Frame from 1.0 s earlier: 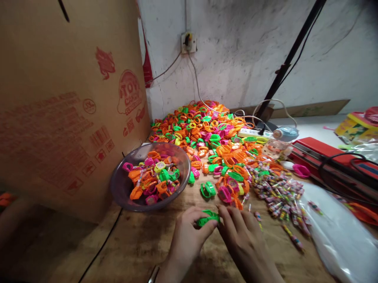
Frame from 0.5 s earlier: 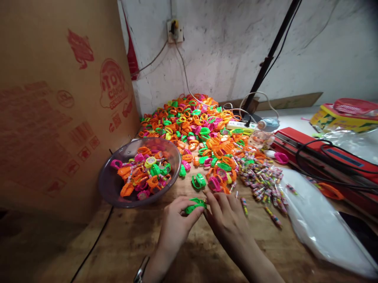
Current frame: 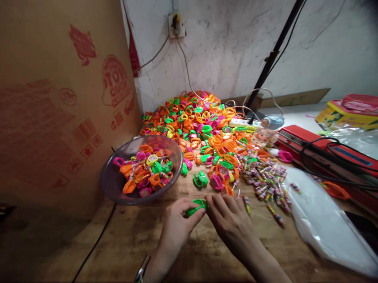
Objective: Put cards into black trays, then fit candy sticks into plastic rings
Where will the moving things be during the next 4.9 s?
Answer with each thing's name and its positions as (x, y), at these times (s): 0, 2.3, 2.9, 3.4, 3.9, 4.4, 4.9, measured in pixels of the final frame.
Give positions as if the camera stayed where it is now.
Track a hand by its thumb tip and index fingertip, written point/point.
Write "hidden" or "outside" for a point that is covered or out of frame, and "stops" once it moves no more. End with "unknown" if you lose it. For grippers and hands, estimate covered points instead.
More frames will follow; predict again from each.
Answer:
orange plastic ring: hidden (184, 172) (187, 168) (194, 182) (215, 201) stops
wrapped candy stick: hidden hidden hidden hidden (237, 199) (227, 203) hidden
left hand: (204, 210)/(204, 210) (210, 243)/(218, 232) (188, 171)/(186, 167) (197, 183)/(193, 184) (210, 202)/(210, 209) (213, 209)/(218, 214) (214, 209)/(219, 214)
right hand: (213, 208)/(205, 197) (240, 204)/(236, 206) (240, 205)/(233, 202) (255, 208)/(250, 206) (233, 203)/(227, 192) (223, 207)/(219, 187) (219, 211)/(217, 193)

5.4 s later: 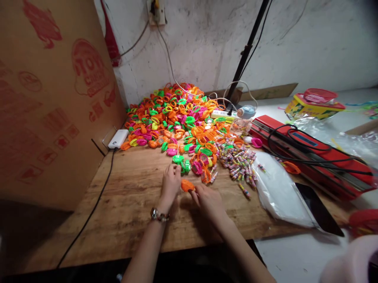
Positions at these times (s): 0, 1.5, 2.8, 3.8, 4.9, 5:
orange plastic ring: (187, 186) (181, 196) (181, 196) hidden hidden hidden
green plastic ring: (185, 167) (182, 180) (170, 176) (170, 176) hidden hidden
green plastic ring: hidden (187, 168) (190, 163) (193, 174) (185, 187) (184, 186)
wrapped candy stick: hidden (193, 183) hidden hidden (184, 177) (184, 177)
wrapped candy stick: hidden hidden hidden (202, 176) (187, 198) (186, 197)
left hand: (180, 167)/(182, 170) (177, 177)/(180, 171) (192, 166)/(191, 168) (197, 178)/(201, 179) (176, 182)/(181, 174) (178, 181)/(182, 177)
right hand: (190, 192)/(193, 192) (194, 185)/(189, 182) (213, 173)/(214, 173) (205, 182)/(200, 171) (191, 201)/(187, 191) (194, 201)/(189, 195)

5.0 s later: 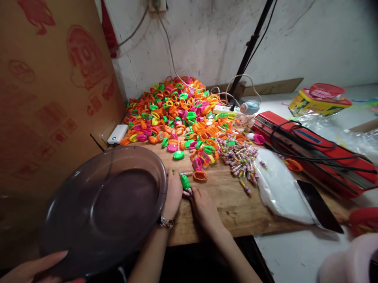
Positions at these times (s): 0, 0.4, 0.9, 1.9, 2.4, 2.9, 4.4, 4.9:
translucent purple bowl: (103, 211) (103, 211) (102, 209) (110, 183) stops
orange plastic ring: hidden (180, 174) (137, 155) stops
green plastic ring: hidden (155, 173) (127, 163) stops
green plastic ring: (185, 182) (196, 165) (129, 184) stops
green plastic ring: (178, 155) (178, 155) (178, 155) (186, 162) (189, 165) (190, 167) (118, 158) (118, 158)
wrapped candy stick: hidden (194, 184) (177, 175) (148, 160) stops
wrapped candy stick: (185, 174) (149, 159) (146, 161) (141, 163) stops
wrapped candy stick: (187, 193) (204, 183) (123, 173) stops
wrapped candy stick: hidden hidden hidden (219, 176) (203, 171) (203, 172) hidden hidden
left hand: (178, 177)/(183, 173) (164, 178)/(156, 171) (166, 190)/(155, 181) (190, 165)/(189, 161) (192, 167)/(187, 162) (198, 171)/(191, 162) unknown
right hand: (194, 197)/(189, 191) (199, 193)/(193, 178) (221, 173)/(219, 166) (216, 175)/(214, 169) (204, 173)/(200, 165) (199, 177)/(202, 171) (156, 104)/(156, 97) (164, 127)/(163, 125)

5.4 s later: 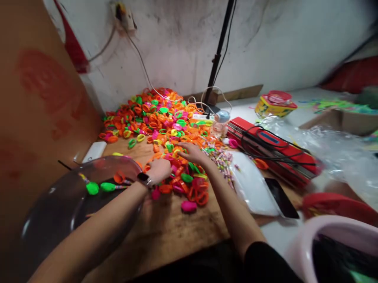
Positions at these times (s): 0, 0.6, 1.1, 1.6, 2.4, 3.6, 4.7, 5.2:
pink plastic ring: (189, 206) (186, 207) (185, 206) (183, 203) (178, 196) (169, 215) (95, 204) (95, 204)
pink plastic ring: (156, 193) (156, 193) (156, 193) (156, 193) (156, 193) (156, 193) (173, 215) (171, 210)
wrapped candy stick: hidden hidden hidden hidden (200, 195) (193, 220) (108, 205) (108, 205)
wrapped candy stick: hidden hidden hidden hidden hidden hidden (210, 202) (185, 205)
left hand: (175, 171)/(170, 170) (188, 206)/(190, 202) (185, 193)/(186, 196) unknown
right hand: (181, 154)/(178, 147) (225, 178)/(225, 173) (215, 153)/(217, 150) (207, 173)/(209, 165) (195, 199)/(192, 191) (182, 223)/(184, 220) (211, 206)/(212, 208) (187, 211)/(181, 201)

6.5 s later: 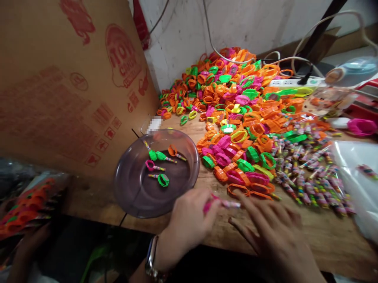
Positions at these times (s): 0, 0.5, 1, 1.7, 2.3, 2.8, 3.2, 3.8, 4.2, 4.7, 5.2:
pink plastic ring: (210, 204) (150, 169) stops
orange plastic ring: hidden (221, 171) (216, 180) (228, 187) (229, 190) (217, 203) (193, 186) (155, 161) stops
orange plastic ring: (238, 190) (238, 190) (238, 190) (238, 190) (238, 190) (238, 190) (238, 190) (239, 188) (238, 190) (229, 200) (174, 160)
wrapped candy stick: hidden hidden hidden (251, 194) (245, 195) (232, 212) (206, 190) (168, 158) (168, 158) (168, 158) hidden
wrapped candy stick: hidden hidden hidden hidden hidden hidden hidden (261, 196) (258, 196) (245, 208) (168, 169)
left hand: (210, 194)/(206, 205) (222, 178)/(222, 169) (225, 183)/(219, 174) (236, 191)/(232, 190) (236, 195)/(234, 195) (228, 205)/(229, 200) (209, 188)/(202, 167) (243, 186)/(235, 178) (244, 194)/(232, 183) (236, 205)/(232, 196) (231, 181)/(232, 172)
right hand: (244, 215)/(244, 195) (276, 196)/(277, 191) (274, 190)/(269, 180) (257, 203)/(244, 182) (241, 201)/(242, 193) (231, 215)/(228, 214) (292, 190)/(291, 178) (264, 201)/(253, 190) (259, 203)/(249, 192) (240, 208)/(246, 216) (291, 178)/(285, 168)

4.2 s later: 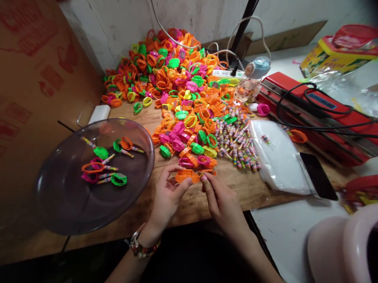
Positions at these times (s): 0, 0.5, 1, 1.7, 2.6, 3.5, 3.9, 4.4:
orange plastic ring: (187, 177) (182, 187) (121, 160) stops
pink plastic ring: (187, 163) (187, 163) (183, 162) (185, 174) (188, 177) (96, 173) stops
wrapped candy stick: (203, 178) (194, 191) (111, 172) (111, 172) (111, 172) hidden hidden hidden
wrapped candy stick: hidden hidden hidden (205, 177) (200, 186) (108, 161) hidden hidden
wrapped candy stick: hidden hidden hidden hidden hidden (223, 151) (202, 173) (202, 174)
left hand: (192, 179)/(183, 171) (187, 191)/(183, 184) (185, 168)/(185, 160) (179, 162)/(186, 165) (183, 172)/(188, 171) (193, 178)/(193, 170) (188, 169)/(184, 162) (192, 174)/(183, 166)
right hand: (204, 183)/(197, 175) (191, 192)/(197, 197) (227, 156)/(223, 148) (202, 183)/(200, 170) (191, 189)/(193, 185) (223, 156)/(219, 152) (204, 179)/(197, 170) (200, 183)/(200, 168)

